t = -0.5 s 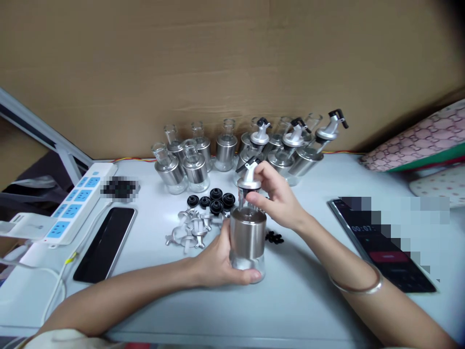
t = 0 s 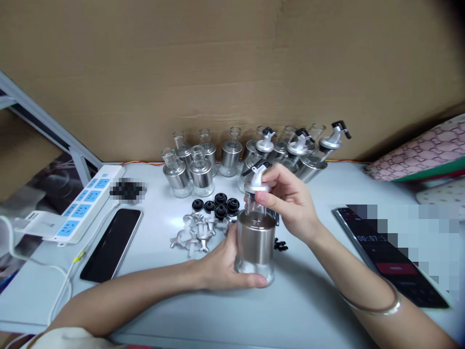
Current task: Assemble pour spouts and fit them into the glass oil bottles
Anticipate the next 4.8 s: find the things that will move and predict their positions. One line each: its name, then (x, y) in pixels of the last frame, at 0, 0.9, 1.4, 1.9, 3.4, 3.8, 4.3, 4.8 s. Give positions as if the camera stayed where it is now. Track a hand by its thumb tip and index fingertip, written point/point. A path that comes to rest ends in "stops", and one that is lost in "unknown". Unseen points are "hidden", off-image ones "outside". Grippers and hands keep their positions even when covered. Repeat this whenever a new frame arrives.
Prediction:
glass oil bottle with steel sleeve and fitted spout: (256, 236) (233, 171) (227, 173) (230, 170) stops
silver spout body: hidden (234, 222) (234, 222) (234, 222) (246, 238) (254, 239) (253, 242) (250, 238)
left hand: (268, 288)/(254, 222) (264, 273)/(261, 234) (264, 274)/(264, 237) (258, 266)/(267, 267) (249, 230)/(252, 238) (257, 256)/(261, 242) (258, 258)/(262, 249) (254, 255)/(255, 244)
right hand: (253, 194)/(265, 192) (234, 149)/(235, 136) (229, 156)/(235, 135) (249, 221)/(243, 225) (258, 228)/(253, 225) (261, 224)/(255, 223) (262, 226)/(253, 226) (273, 241)/(272, 244)

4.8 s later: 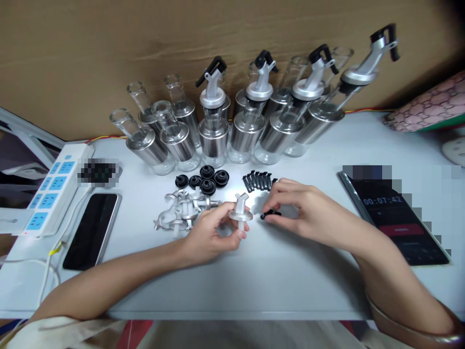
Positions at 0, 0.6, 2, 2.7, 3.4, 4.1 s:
silver spout body: (240, 212) (243, 215) (247, 222) (247, 225) (254, 231) (264, 206)
small black spout tip: hidden hidden (258, 206) (260, 209) (266, 216) hidden
left hand: (244, 233)/(245, 221) (244, 236)/(249, 223) (244, 240)/(248, 235) (245, 244)/(249, 237) (246, 248)/(251, 238) (202, 187)/(215, 174)
right hand: (266, 215)/(265, 218) (261, 216)/(260, 220) (255, 199)/(263, 206) (256, 206)/(237, 211) (267, 216)/(252, 220) (274, 197)/(270, 198)

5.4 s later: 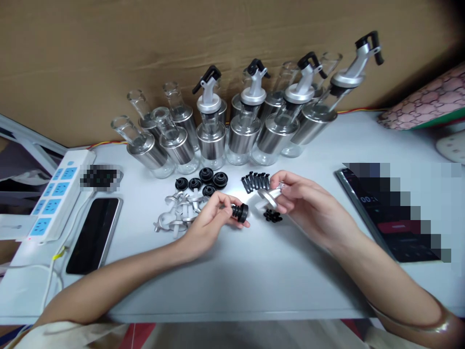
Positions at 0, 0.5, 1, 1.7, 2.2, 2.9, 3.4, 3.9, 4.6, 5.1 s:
silver spout body: (270, 196) (257, 203) (255, 209) (252, 213) (250, 216) (250, 219) (244, 213) stops
black ribbed rubber stopper: (240, 212) (241, 210) (247, 217) (245, 220) (245, 224) stops
left hand: (237, 205)/(229, 212) (234, 205)/(229, 214) (241, 223)/(236, 212) (240, 231)/(240, 197) (242, 233)/(254, 211) (243, 233)/(249, 216) (246, 228)/(244, 212) (245, 227)/(246, 213) (241, 231)/(244, 213) (246, 233)/(246, 216)
right hand: (276, 191)/(274, 191) (262, 202)/(259, 199) (257, 196)/(256, 205) (254, 201)/(253, 208) (250, 205)/(250, 212) (249, 210)/(252, 219) (247, 225)/(248, 216) (249, 224)/(249, 216) (249, 224)/(247, 217) (251, 227)/(248, 220)

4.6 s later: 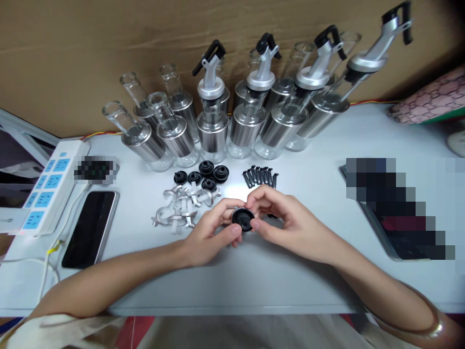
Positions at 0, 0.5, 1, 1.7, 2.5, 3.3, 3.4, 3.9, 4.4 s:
silver spout body: (243, 211) (244, 212) (245, 214) (245, 213) (243, 218) (243, 228) (243, 228) (244, 222) (244, 205)
black ribbed rubber stopper: (243, 220) (245, 221) (247, 223) (246, 222) (244, 226) (243, 236) (243, 236) (244, 231) (244, 214)
left hand: (242, 227)/(246, 209) (248, 230)/(247, 212) (250, 232)/(249, 214) (249, 228)/(248, 212) (250, 234)/(244, 223) (241, 248)/(243, 233) (239, 246)/(242, 232) (244, 241)/(246, 224) (241, 220)/(249, 204)
right hand: (250, 220)/(248, 213) (253, 223)/(249, 216) (258, 228)/(252, 219) (257, 225)/(249, 217) (253, 232)/(252, 222) (252, 244)/(260, 225) (251, 243)/(259, 224) (250, 239)/(253, 219) (245, 218)/(244, 200)

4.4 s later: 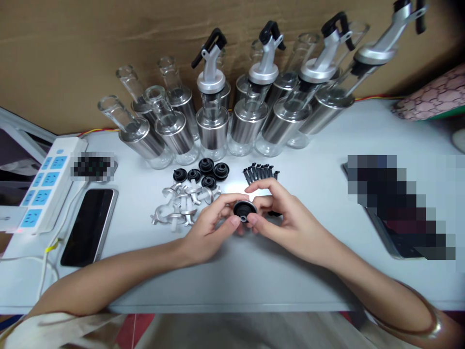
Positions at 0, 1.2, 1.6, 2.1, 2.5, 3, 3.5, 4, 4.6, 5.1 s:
silver spout body: (244, 204) (241, 199) (237, 208) (244, 210) (245, 212) (245, 211) (245, 213) (248, 216) stops
small black spout tip: hidden (236, 185) (229, 192) (248, 195) (248, 196) (249, 194) (249, 198) (253, 200) stops
black ribbed rubber stopper: (244, 212) (242, 211) (239, 220) (237, 219) (238, 221) (236, 219) (235, 222) (240, 225) stops
black spout lever: (275, 176) (275, 176) (275, 176) (276, 179) (276, 187) (258, 212) (257, 202) (260, 196) (268, 195) (261, 201)
left hand: (241, 218)/(249, 202) (249, 225)/(238, 201) (246, 228)/(235, 212) (244, 226)/(242, 215) (249, 228)/(242, 209) (243, 228)/(243, 211) (243, 232)/(247, 220) (251, 234)/(246, 201) (253, 240)/(253, 203) (252, 238)/(252, 195)
right hand: (246, 216)/(244, 198) (249, 219)/(250, 205) (249, 215)/(243, 210) (283, 177)/(277, 174) (283, 184)/(280, 184) (260, 206)/(261, 207) (256, 206)/(257, 201) (259, 196)/(254, 195) (263, 189)/(261, 186) (254, 201)/(251, 200)

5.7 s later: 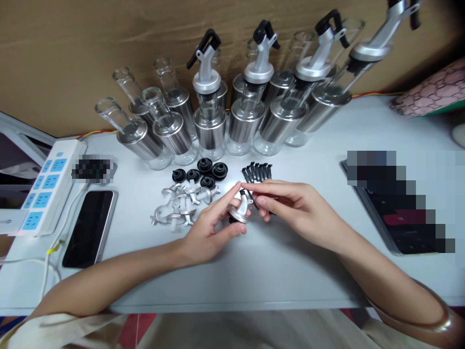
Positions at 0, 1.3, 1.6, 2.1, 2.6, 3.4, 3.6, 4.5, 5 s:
silver spout body: (240, 209) (240, 214) (239, 215) (245, 218) (245, 221) (242, 218) (243, 220) (246, 221) (241, 211)
small black spout tip: (243, 192) (248, 199) (248, 201) (251, 202) (251, 206) (247, 200) (250, 204) hidden hidden
black ribbed rubber stopper: (235, 219) (229, 219) (229, 220) (233, 225) (234, 226) (231, 226) (232, 228) (232, 223) (234, 207)
black spout lever: (251, 198) (253, 208) (253, 210) (257, 212) (256, 216) (253, 210) (255, 214) (262, 214) (253, 217)
left hand: (248, 228)/(246, 181) (244, 229)/(249, 199) (240, 230)/(243, 200) (239, 234)/(242, 226) (241, 238)/(244, 229) (241, 237)/(244, 227) (241, 240)/(244, 229) (247, 236)/(242, 214) (240, 212)/(235, 202)
right hand: (256, 201)/(235, 190) (251, 219)/(255, 204) (252, 218)/(254, 205) (255, 221)/(259, 207) (254, 226)/(258, 212) (251, 218)/(242, 199) (252, 222)/(242, 207) (243, 230)/(255, 215) (253, 220)/(255, 214)

